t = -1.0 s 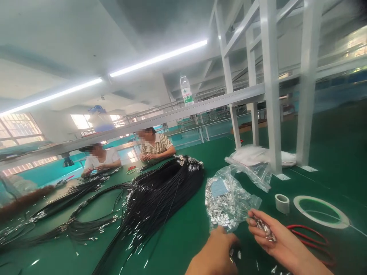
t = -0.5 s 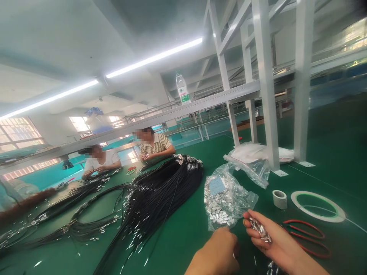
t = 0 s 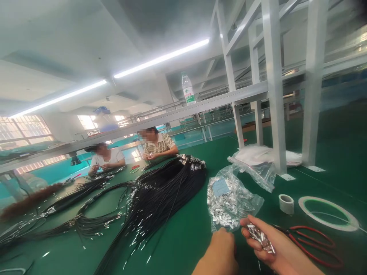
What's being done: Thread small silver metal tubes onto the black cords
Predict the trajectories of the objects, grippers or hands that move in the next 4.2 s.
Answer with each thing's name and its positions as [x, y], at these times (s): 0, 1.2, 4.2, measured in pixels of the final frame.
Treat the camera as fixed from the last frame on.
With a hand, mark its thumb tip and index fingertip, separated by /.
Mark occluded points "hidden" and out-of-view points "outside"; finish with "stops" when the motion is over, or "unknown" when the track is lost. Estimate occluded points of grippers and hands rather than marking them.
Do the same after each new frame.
handful of small silver metal tubes: [260, 238] [254, 248] hidden
left hand: [228, 269]/[235, 258] [223, 274]/[230, 267] [206, 255]/[204, 241]
right hand: [247, 216]/[242, 222] [242, 226]/[238, 235] unknown

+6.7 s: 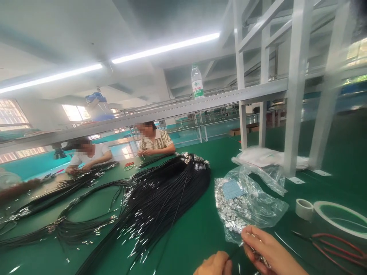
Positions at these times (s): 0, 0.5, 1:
handful of small silver metal tubes: [261, 258] [259, 256] [254, 245]
right hand: [238, 227]/[246, 244] [238, 227]/[239, 237] [235, 236]/[235, 247]

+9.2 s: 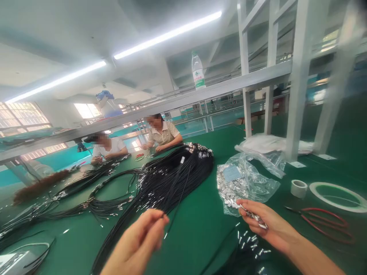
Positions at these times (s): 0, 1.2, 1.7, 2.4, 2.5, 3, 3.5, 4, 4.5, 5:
handful of small silver metal tubes: [255, 218] [251, 225] [245, 228] hidden hidden hidden [254, 224] [256, 224] [259, 225] [258, 227]
single black cord: hidden [233, 219] [233, 221] [235, 224] [236, 224] [230, 222] [226, 228] [228, 218] [230, 220] [230, 228]
right hand: [240, 204]/[237, 202] [235, 200]/[239, 212] [229, 208]/[235, 223] [231, 211]/[236, 223] [231, 211]/[237, 224] [231, 209]/[236, 220] [235, 207]/[239, 219] [239, 206]/[238, 212] [239, 206]/[240, 212] [238, 207]/[238, 215]

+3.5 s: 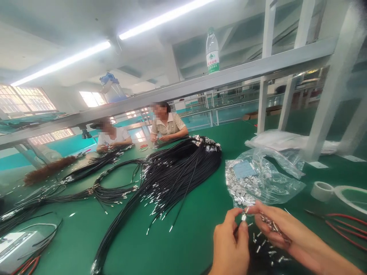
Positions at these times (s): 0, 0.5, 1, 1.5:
single black cord: [237, 227] [240, 216] [243, 219] [242, 227]
left hand: [244, 224]/[246, 213] [240, 219]/[246, 230] [242, 223]/[246, 238] [244, 227]/[250, 240]
right hand: [251, 206]/[253, 219] [255, 205]/[251, 211] [256, 205]/[254, 211] [254, 207]/[251, 214]

